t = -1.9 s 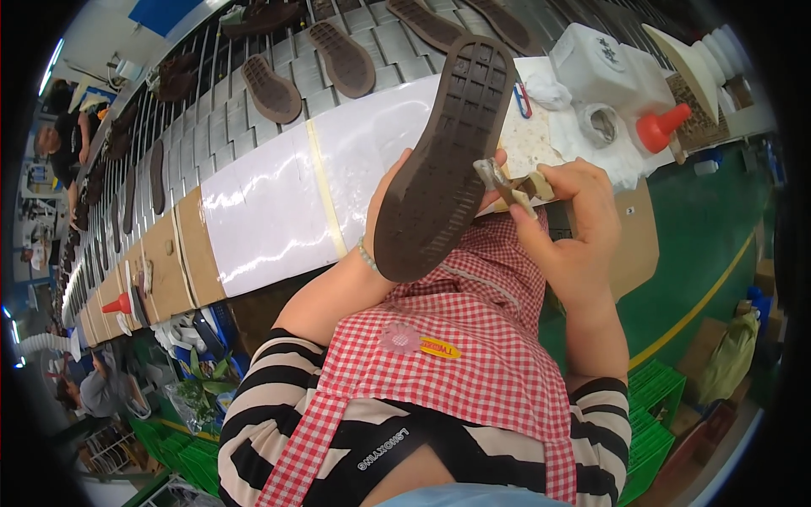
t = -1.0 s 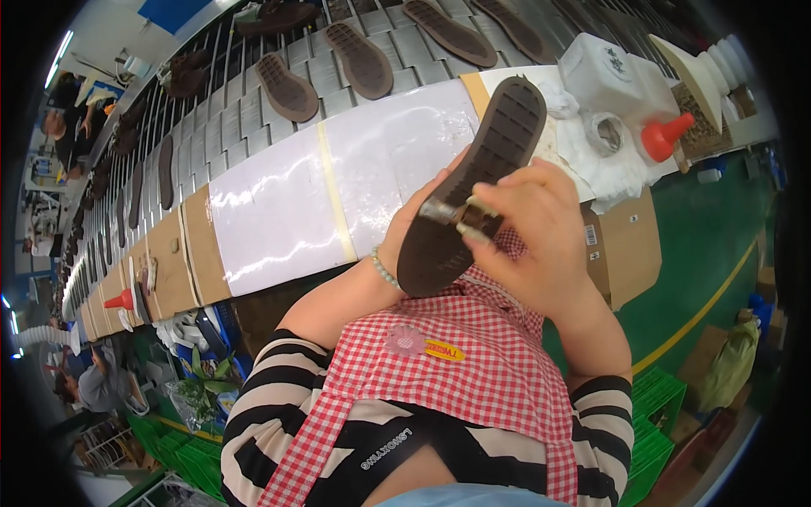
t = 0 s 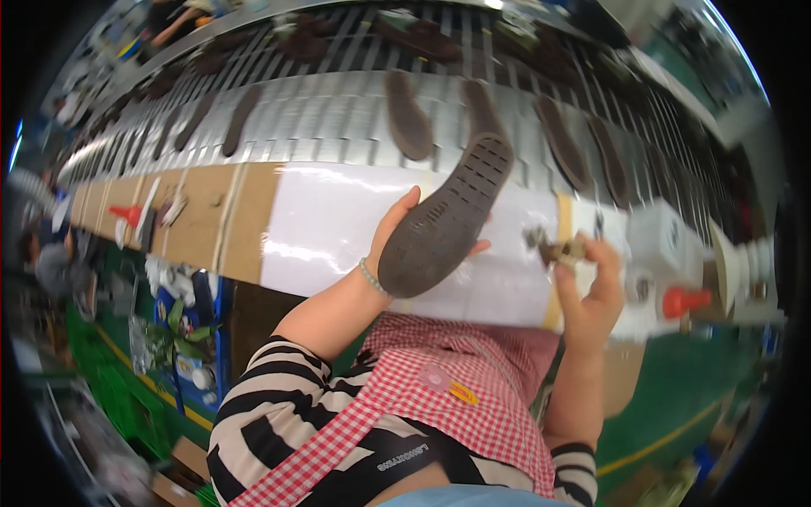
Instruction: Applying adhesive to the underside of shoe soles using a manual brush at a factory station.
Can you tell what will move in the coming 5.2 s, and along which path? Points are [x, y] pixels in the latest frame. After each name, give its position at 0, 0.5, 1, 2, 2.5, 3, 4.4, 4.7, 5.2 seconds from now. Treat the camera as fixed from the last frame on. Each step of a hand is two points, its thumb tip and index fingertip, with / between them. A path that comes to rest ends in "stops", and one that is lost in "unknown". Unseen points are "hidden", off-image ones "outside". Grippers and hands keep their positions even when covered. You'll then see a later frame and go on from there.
small adhesive brush: [553, 250] [492, 269] [539, 266] [641, 276] [650, 286] [578, 273] [507, 336] [536, 330] [526, 326]
brown rubber shoe sole: [446, 215] [324, 115] [344, 122] stops
brown rubber shoe sole: [241, 120] [241, 120] [269, 118] [500, 222] [526, 259] [540, 292] [546, 282] [547, 274] [543, 262]
left hand: [416, 185]/[467, 188] [308, 100]/[316, 101] [254, 119]/[254, 123] [453, 200]/[498, 197] [489, 239]/[524, 252] [505, 277]/[535, 299] [522, 268]/[548, 280] [519, 258]/[551, 269] [512, 242]/[550, 248]
right hand: [554, 273]/[576, 243] [498, 285]/[508, 253] [543, 283]/[559, 250] [642, 282]/[654, 268] [651, 302]/[665, 284] [592, 298]/[603, 271] [520, 361]/[513, 348] [544, 358]/[556, 330] [524, 355]/[551, 324]

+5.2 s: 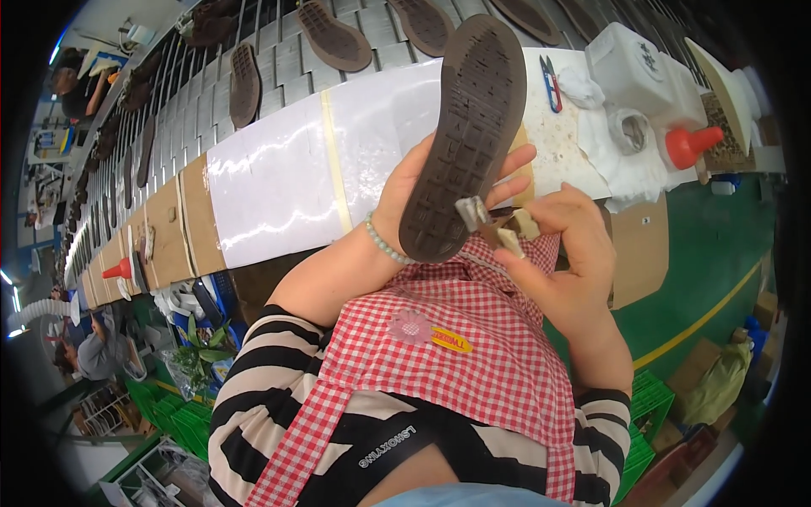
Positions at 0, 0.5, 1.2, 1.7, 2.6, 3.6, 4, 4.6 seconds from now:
small adhesive brush: [493, 224] [508, 212] [563, 169] [665, 134] [636, 155] [458, 245] [465, 246] [484, 245]
brown rubber shoe sole: [465, 139] [475, 149] [472, 164] [398, 123] [467, 148] [485, 149] [487, 162] [488, 155]
left hand: [446, 126]/[500, 118] [457, 143]/[510, 136] [446, 164]/[504, 174] [357, 86]/[402, 51] [426, 120]/[486, 115] [454, 125]/[509, 125] [456, 134]/[507, 129] [450, 122]/[512, 119]
right hand: [503, 262]/[524, 217] [526, 235]/[551, 198] [576, 194]/[604, 158] [666, 146]/[683, 128] [638, 182]/[655, 141] [491, 255]/[474, 230] [503, 253]/[480, 236] [516, 257]/[496, 239]

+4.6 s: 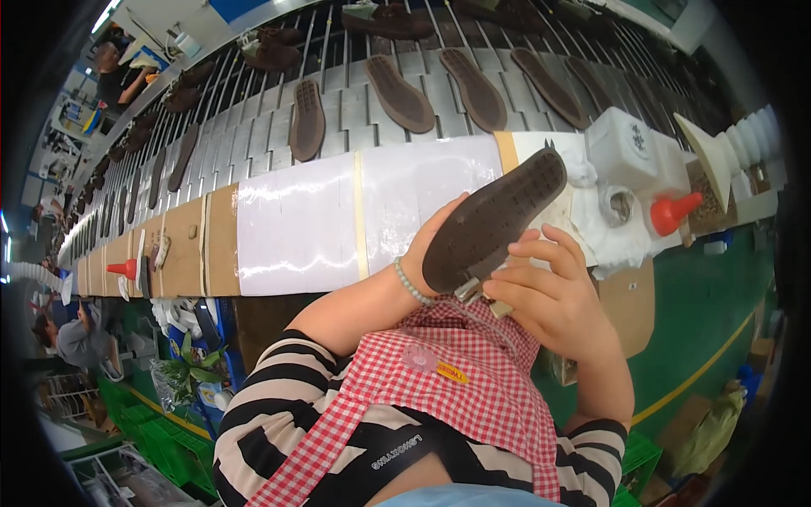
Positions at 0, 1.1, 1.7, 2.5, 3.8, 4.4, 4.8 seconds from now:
small adhesive brush: [485, 292] [510, 244] [526, 230] [508, 222] [419, 236] [427, 238] [407, 229]
brown rubber shoe sole: [492, 222] [478, 190] [491, 209] [495, 239] [286, 122] stops
brown rubber shoe sole: [182, 157] [182, 157] [182, 157] [182, 157] [182, 157] [201, 146] [186, 118]
left hand: [465, 191]/[515, 192] [420, 169]/[495, 169] [439, 192]/[507, 191] [462, 213]/[509, 215] [258, 130]/[260, 127] [208, 174]/[192, 170] [178, 155]/[211, 135]
right hand: [511, 303]/[496, 286] [520, 264]/[540, 234] [535, 250]/[559, 221] [526, 239]/[533, 202] [427, 243]/[428, 217] [434, 241]/[433, 220] [416, 233]/[414, 208]

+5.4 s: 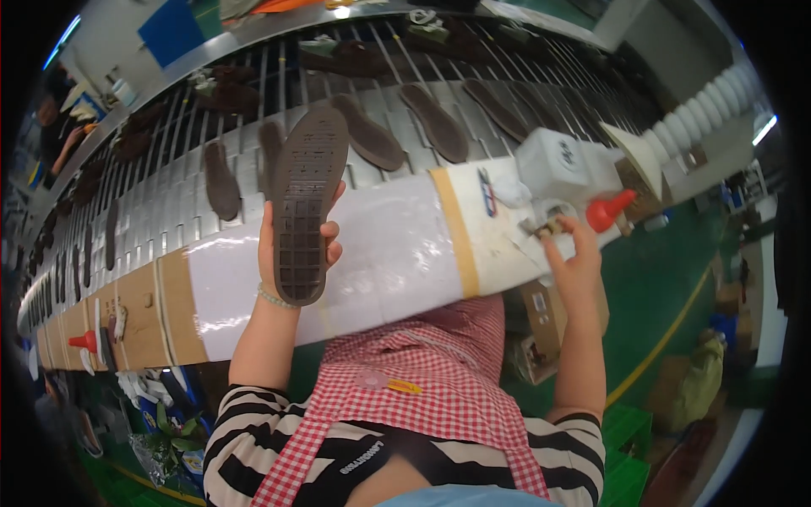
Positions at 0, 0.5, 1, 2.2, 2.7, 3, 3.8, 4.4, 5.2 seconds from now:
small adhesive brush: [542, 228] [560, 212] [571, 228] [430, 302] [411, 341] [412, 349] [431, 337] [442, 318] [489, 267]
brown rubber shoe sole: [305, 203] [451, 251] [429, 264] [441, 282] [430, 281] [431, 287] [423, 281] [434, 283] [458, 284]
left hand: [267, 200]/[318, 175] [357, 235]/[403, 221] [374, 238]/[415, 230] [402, 272]/[433, 267] [407, 259]/[440, 252] [407, 262]/[447, 259] [399, 243]/[438, 230] [407, 255]/[445, 243] [411, 266]/[451, 261]
right hand: [543, 242]/[557, 218] [565, 219]/[571, 201] [578, 235]/[586, 217] [461, 311]/[447, 292] [441, 343]/[426, 331] [440, 354]/[425, 346] [447, 357]/[455, 316] [458, 332]/[471, 304] [494, 288]/[514, 260]

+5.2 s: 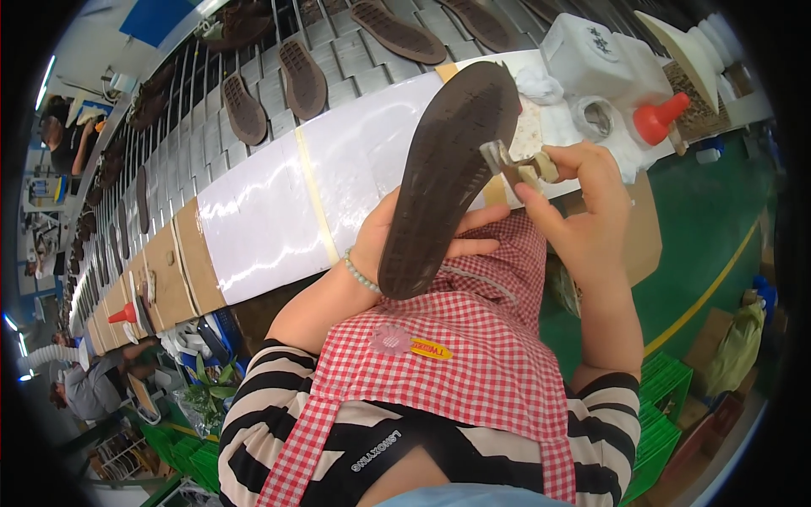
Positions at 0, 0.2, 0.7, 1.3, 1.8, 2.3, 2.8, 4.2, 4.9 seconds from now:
small adhesive brush: [514, 167] [518, 165] [626, 110] [621, 124] [474, 188] [420, 239] [419, 252] [467, 222] [507, 167]
brown rubber shoe sole: [446, 177] [448, 180] [362, 115] [386, 191] [432, 166] [438, 166] [443, 177] [430, 158] [438, 162]
left hand: [419, 172]/[469, 163] [414, 179]/[469, 178] [339, 129]/[370, 88] [345, 169]/[407, 162] [405, 145]/[454, 131] [427, 152]/[460, 130] [436, 161]/[466, 147] [425, 153]/[459, 132] [485, 193]/[474, 150]
right hand: [524, 195]/[546, 156] [534, 186]/[555, 151] [629, 122]/[645, 99] [625, 133]/[633, 113] [514, 206]/[511, 160] [463, 248]/[437, 225] [461, 259]/[435, 240] [489, 240]/[502, 206] [521, 196]/[539, 157]

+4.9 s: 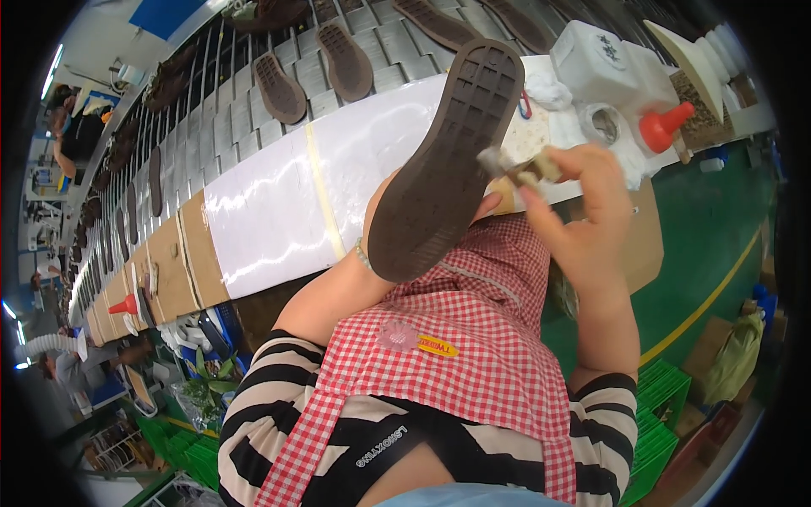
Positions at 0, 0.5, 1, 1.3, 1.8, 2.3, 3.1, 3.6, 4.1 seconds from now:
small adhesive brush: [514, 170] [424, 252] [455, 165] [476, 141] [502, 83] [418, 177] [419, 179] [593, 137] [645, 137]
brown rubber shoe sole: [446, 162] [418, 141] [448, 165] [448, 179] [392, 157] [228, 138] [214, 125] stops
brown rubber shoe sole: [155, 181] [155, 181] [155, 181] [155, 181] [155, 181] [155, 181] [150, 145] [249, 116] [409, 147]
left hand: [492, 195]/[482, 152] [425, 129]/[447, 105] [445, 164]/[470, 137] [464, 188]/[478, 144] [353, 138]/[410, 111] [206, 132]/[220, 115] [156, 172]/[169, 159] [228, 132]/[273, 87] [360, 147]/[420, 116]
right hand: [527, 199]/[546, 161] [453, 268]/[448, 241] [475, 189]/[478, 146] [500, 164]/[498, 116] [517, 112]/[526, 66] [431, 181]/[424, 155] [426, 183]/[423, 159] [606, 158]/[620, 125] [649, 146]/[658, 128]

